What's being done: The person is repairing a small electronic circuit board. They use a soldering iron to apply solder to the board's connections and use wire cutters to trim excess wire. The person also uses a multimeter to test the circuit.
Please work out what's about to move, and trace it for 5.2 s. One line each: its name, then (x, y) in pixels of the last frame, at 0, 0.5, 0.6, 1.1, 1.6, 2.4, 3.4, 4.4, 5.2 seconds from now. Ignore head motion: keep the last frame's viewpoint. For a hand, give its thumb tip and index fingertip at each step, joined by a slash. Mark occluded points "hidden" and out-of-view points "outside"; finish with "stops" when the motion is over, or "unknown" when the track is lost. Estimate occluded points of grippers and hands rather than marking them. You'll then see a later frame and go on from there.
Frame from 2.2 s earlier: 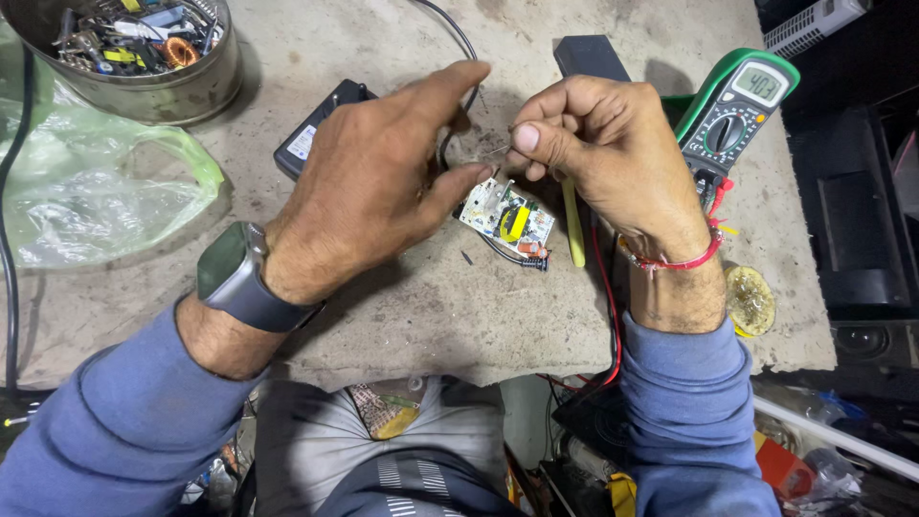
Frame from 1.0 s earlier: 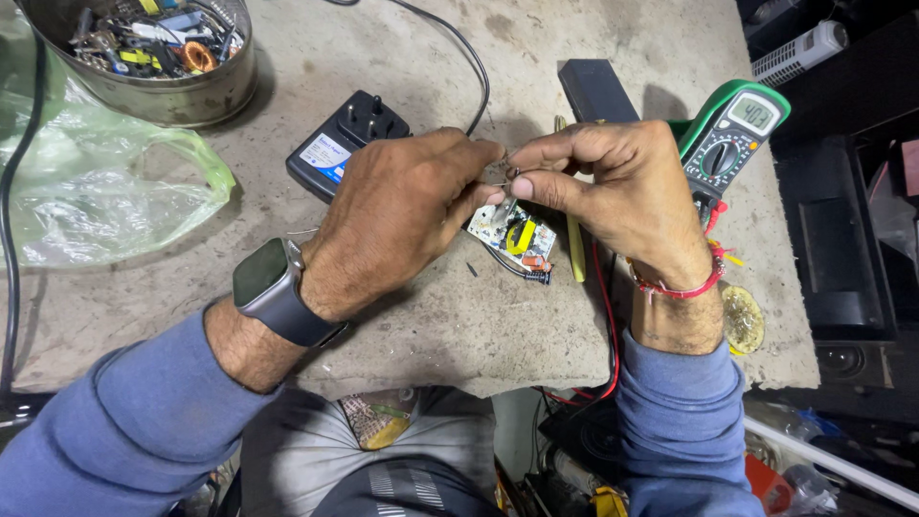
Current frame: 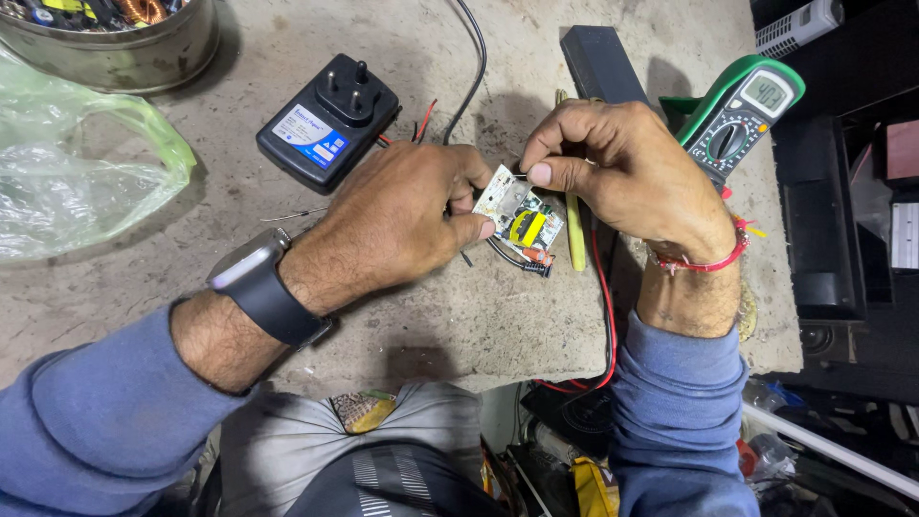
small white circuit board with yellow transformer: (520, 218) (512, 222) (509, 222) (505, 222) (505, 222) (506, 222) (509, 230) stops
small diode with wire leads: (523, 174) (521, 184) (520, 185) hidden hidden hidden (520, 211) stops
right hand: (530, 175)/(524, 169) (529, 188)/(537, 174) (534, 196)/(536, 179) (531, 217)/(536, 196) (533, 226)/(534, 199) (530, 220)/(531, 198) (527, 218)/(534, 191) (521, 230)/(526, 211) (531, 221)/(532, 204)

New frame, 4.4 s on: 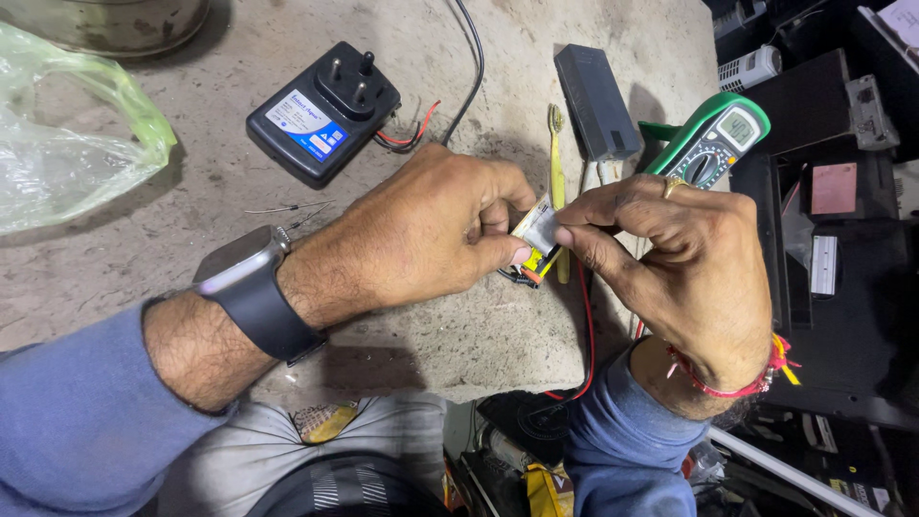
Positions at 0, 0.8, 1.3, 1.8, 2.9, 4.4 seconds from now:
small white circuit board with yellow transformer: (537, 237) (539, 234) (536, 236) (534, 240) (556, 241) (635, 266)
left hand: (518, 251)/(524, 210) (518, 249)/(521, 212) (518, 254)/(518, 214) (520, 257)/(523, 213) (531, 254)/(548, 212) (548, 243)/(587, 202)
right hand: (558, 237)/(565, 217) (567, 228)/(570, 209) (566, 230)/(566, 215) (565, 233)/(568, 220) (561, 212)/(583, 185) (619, 147)/(596, 110)

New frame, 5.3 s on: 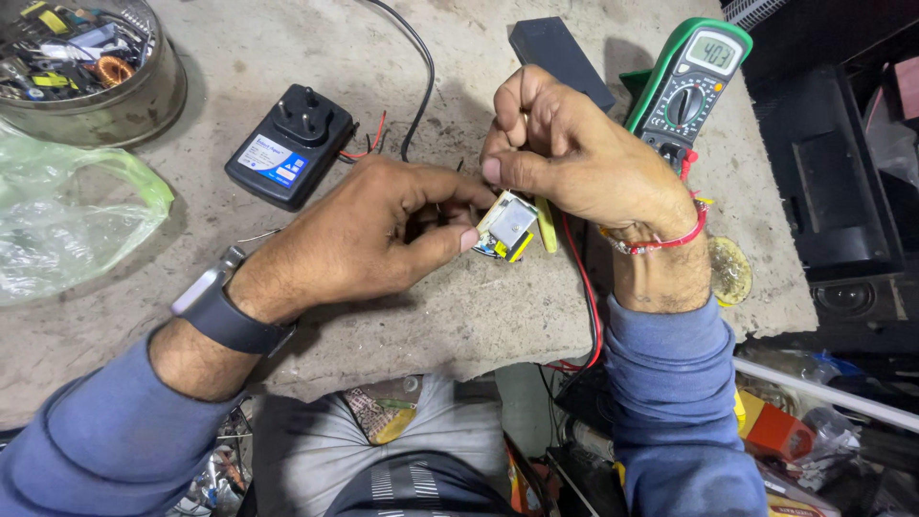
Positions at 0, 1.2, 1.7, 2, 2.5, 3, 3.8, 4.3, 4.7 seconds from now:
small white circuit board with yellow transformer: (507, 227) (460, 233) stops
small diode with wire leads: hidden hidden hidden hidden hidden hidden (459, 143) (503, 109) (495, 130)
left hand: (468, 241)/(492, 210) (363, 91)/(357, 61) (226, 225)/(209, 217) (223, 251)/(222, 219) (239, 208)/(205, 193) (259, 246)/(236, 223) (449, 131)/(423, 91) (440, 177)/(428, 102) (443, 211)/(447, 146)
right hand: (485, 172)/(508, 136) (478, 129)/(484, 94) (462, 125)/(480, 86) (444, 146)/(469, 105) (449, 157)/(456, 131) (436, 173)/(457, 148) (460, 151)/(453, 139) (497, 122)/(499, 140) (453, 185)/(457, 193)

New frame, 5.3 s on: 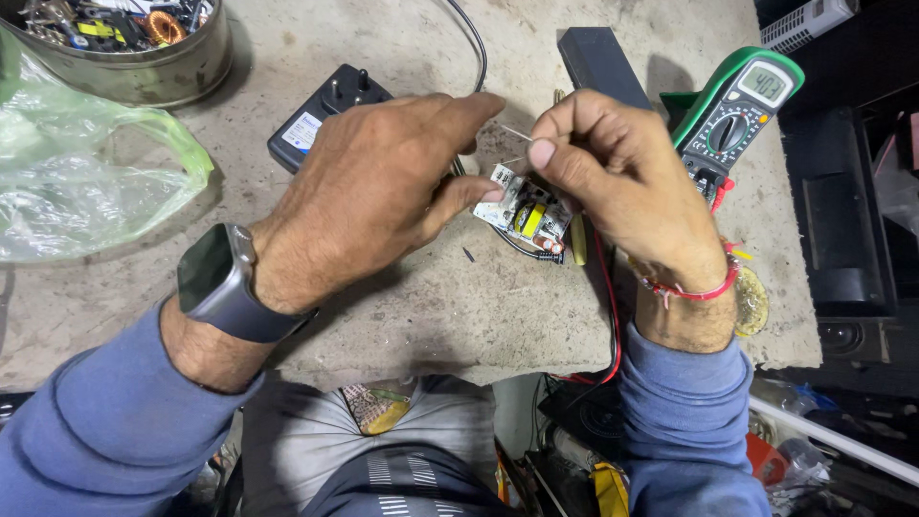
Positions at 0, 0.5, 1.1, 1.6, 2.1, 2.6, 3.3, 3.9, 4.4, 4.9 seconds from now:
small white circuit board with yellow transformer: (524, 213) (524, 213) (588, 230) (592, 237) (593, 239) (591, 238) (584, 234) (584, 233) (588, 233) (583, 225)
small diode with wire leads: (533, 145) (549, 163) (550, 268) (544, 267) (541, 266) (540, 268) (532, 262) (533, 260) (548, 256) hidden
left hand: (484, 195)/(484, 110) (483, 229)/(516, 107) (505, 238)/(580, 177) (491, 233)/(582, 183) (498, 234)/(583, 174) (503, 238)/(581, 168) (511, 255)/(574, 162) (513, 261)/(577, 166) (514, 258)/(579, 166) (523, 249)/(562, 144)
right hand: (536, 150)/(536, 155) (552, 169)/(554, 174) (556, 275)/(563, 277) (548, 276)/(554, 276) (543, 276)/(552, 277) (542, 276)/(548, 281) (544, 278)/(546, 261) (543, 270)/(542, 256) (549, 271)/(562, 256) (540, 279)/(549, 249)

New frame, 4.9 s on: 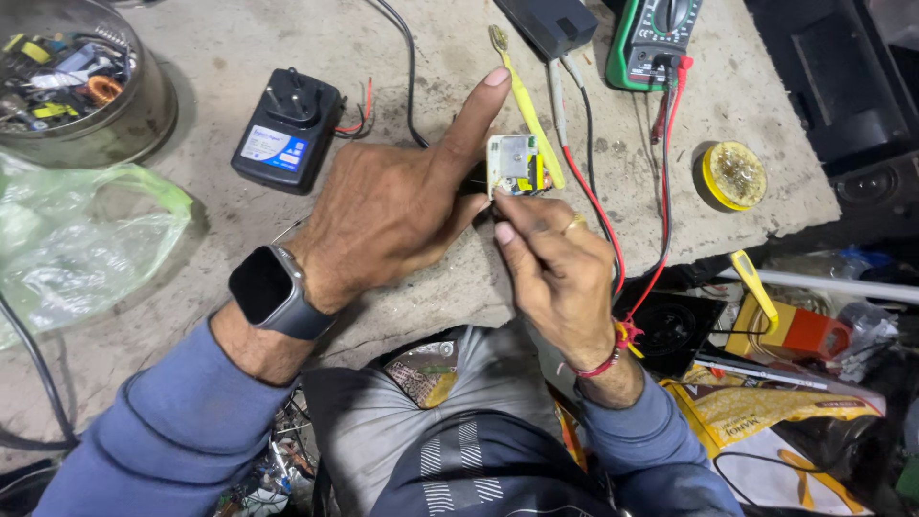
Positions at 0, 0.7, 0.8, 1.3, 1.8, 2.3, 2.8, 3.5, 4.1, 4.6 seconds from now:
small white circuit board with yellow transformer: (518, 167) (501, 163) (502, 162) (520, 131) (510, 141) (508, 138) (515, 145) (511, 139) (508, 134) (507, 131)
small diode with wire leads: hidden hidden hidden (259, 214) (259, 214) (259, 214) hidden hidden hidden (499, 153)
left hand: (478, 204)/(477, 79) (449, 180)/(475, 50) (452, 175)/(471, 48) (481, 178)/(461, 118) (483, 159)/(474, 143) (479, 153)/(471, 145) (476, 156)/(475, 158) (500, 176)/(492, 135) (465, 159)/(459, 159) (475, 162)/(470, 160)
right hand: (502, 231)/(502, 197) (511, 67)/outside (524, 122)/(489, 55) (538, 114)/(526, 95) (523, 131)/(514, 108) (522, 130)/(512, 106) (537, 129)/(524, 110) (280, 206)/(282, 189) (478, 61)/(483, 48) (520, 156)/(524, 143)

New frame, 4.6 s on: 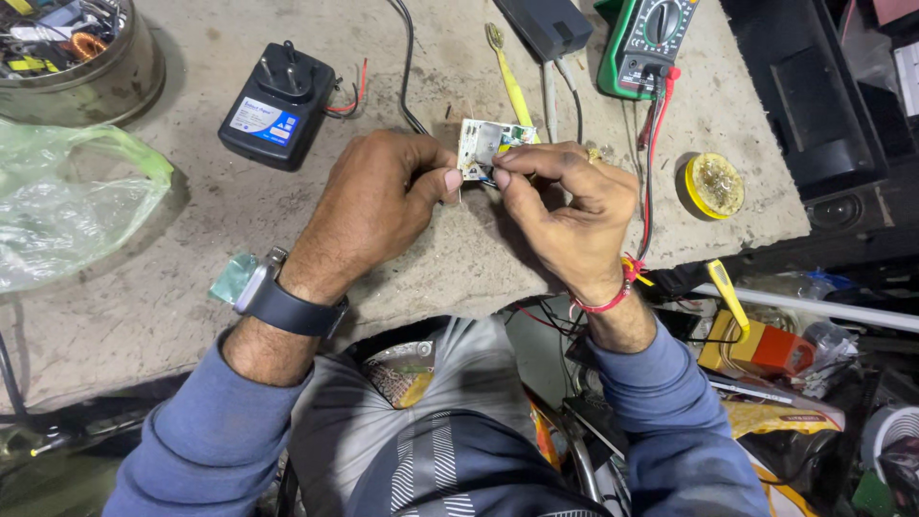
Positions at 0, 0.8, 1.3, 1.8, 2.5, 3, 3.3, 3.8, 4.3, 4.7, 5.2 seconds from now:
small white circuit board with yellow transformer: (495, 151) (496, 149) (497, 147) (496, 141) (486, 137) (477, 136) (476, 136) (471, 135) (471, 135) (469, 132) (464, 130)
small diode with wire leads: (487, 172) (497, 177) (491, 182) (495, 176) (506, 156) (482, 145) (478, 143) (469, 152) (471, 177) (466, 173) (463, 164)
left hand: (462, 179)/(457, 177) (458, 171)/(452, 179) (485, 174)/(456, 180) (491, 183)/(460, 172) (467, 164)/(460, 164) (460, 158)/(453, 169) (461, 157)/(454, 170) (457, 157)/(453, 167) (460, 164)/(448, 181) (455, 161)/(446, 176) (451, 160)/(446, 171)
right hand: (507, 176)/(512, 165) (512, 172)/(518, 164) (503, 188)/(543, 161) (503, 180)/(546, 153) (522, 155)/(520, 140) (492, 145)/(491, 136) (490, 141)/(489, 136) (479, 156)/(478, 147) (483, 178)/(477, 167) (484, 174)/(476, 158) (481, 158)/(473, 147)

